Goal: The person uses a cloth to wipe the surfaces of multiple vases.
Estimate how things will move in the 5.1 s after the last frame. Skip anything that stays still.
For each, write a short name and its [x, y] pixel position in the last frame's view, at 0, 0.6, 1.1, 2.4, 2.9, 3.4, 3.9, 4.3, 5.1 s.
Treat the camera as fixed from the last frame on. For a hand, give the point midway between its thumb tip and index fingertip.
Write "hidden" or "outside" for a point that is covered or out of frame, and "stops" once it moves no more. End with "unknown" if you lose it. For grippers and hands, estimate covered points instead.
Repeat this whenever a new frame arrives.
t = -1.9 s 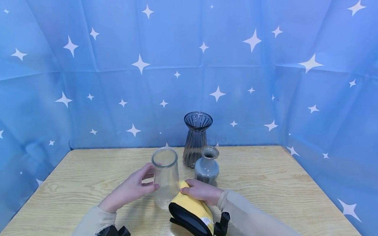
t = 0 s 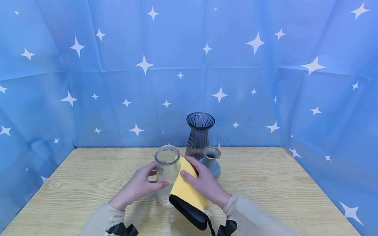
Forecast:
yellow cloth with black edge: [189, 191] [192, 205] [192, 207] [187, 183] [190, 189] [192, 204] [193, 207] [193, 207] [191, 185]
right hand: [186, 164] [185, 183] [185, 189] [185, 155] [185, 161] [185, 181] [186, 190] [186, 184] [184, 157]

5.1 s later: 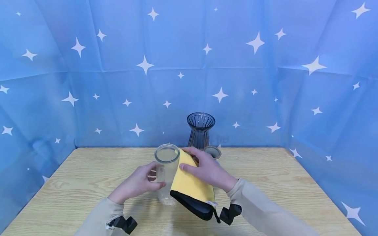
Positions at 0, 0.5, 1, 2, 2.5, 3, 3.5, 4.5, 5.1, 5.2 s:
yellow cloth with black edge: [191, 185] [190, 186] [188, 200] [190, 209] [190, 206] [191, 189] [190, 180] [193, 205] stops
right hand: [184, 157] [185, 158] [184, 172] [180, 190] [183, 181] [184, 161] [185, 152] [183, 180] [183, 185] [183, 184]

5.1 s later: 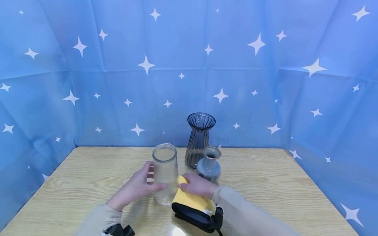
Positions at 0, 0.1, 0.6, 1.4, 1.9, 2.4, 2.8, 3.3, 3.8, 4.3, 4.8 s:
clear ribbed glass vase: [166, 174] [165, 174] [167, 174] [167, 174] [166, 174] [157, 166] [147, 158] [136, 150] [122, 147] [118, 145] [119, 143]
yellow cloth with black edge: [193, 205] [193, 205] [192, 191] [191, 193] [191, 204] [198, 204] [213, 204] [242, 205] [261, 207] [259, 213] [257, 212]
left hand: [167, 175] [168, 174] [171, 171] [170, 173] [168, 174] [160, 166] [150, 157] [137, 150] [124, 145] [117, 142] [121, 136]
right hand: [183, 184] [183, 184] [185, 164] [183, 166] [183, 186] [189, 178] [203, 176] [232, 176] [254, 179] [253, 186] [254, 186]

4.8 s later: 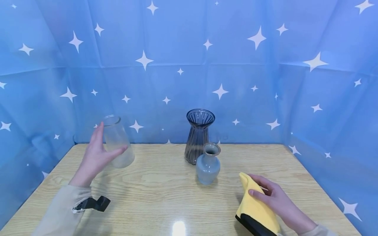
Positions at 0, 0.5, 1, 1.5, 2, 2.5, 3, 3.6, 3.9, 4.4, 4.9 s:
yellow cloth with black edge: [256, 208] [254, 196] [238, 185] [227, 181] [224, 180] [218, 185] [213, 191] [206, 197] [205, 201] [208, 204] [208, 197]
small blue-grey ceramic vase: [209, 165] [209, 165] [209, 165] [209, 165] [207, 163] [204, 164] [195, 168] [187, 168] stops
left hand: [119, 134] [151, 146] [179, 164] [201, 167] [209, 160] [208, 162] [199, 166] [191, 167] stops
right hand: [253, 183] [254, 168] [239, 159] [228, 156] [226, 155] [219, 158] [211, 166] [206, 169] [205, 172] [200, 183] [203, 171]

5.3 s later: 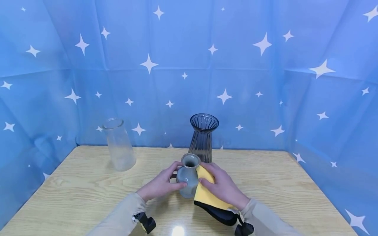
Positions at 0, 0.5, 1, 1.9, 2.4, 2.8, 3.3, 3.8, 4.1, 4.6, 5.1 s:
yellow cloth with black edge: [212, 195] [210, 192] [211, 193] [213, 199] [216, 203] [218, 200] [219, 191] [214, 191] [214, 185] [215, 195] [216, 196]
right hand: [203, 170] [204, 164] [203, 164] [204, 173] [202, 181] [205, 177] [207, 169] [206, 163] [208, 158] [204, 168] [208, 169]

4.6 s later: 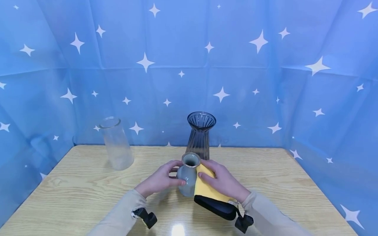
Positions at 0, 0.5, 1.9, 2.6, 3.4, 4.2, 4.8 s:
yellow cloth with black edge: [213, 192] [214, 194] [215, 193] [209, 193] [211, 191] [211, 199] [212, 205]
right hand: [201, 166] [206, 167] [205, 167] [201, 164] [199, 165] [206, 170] [203, 178]

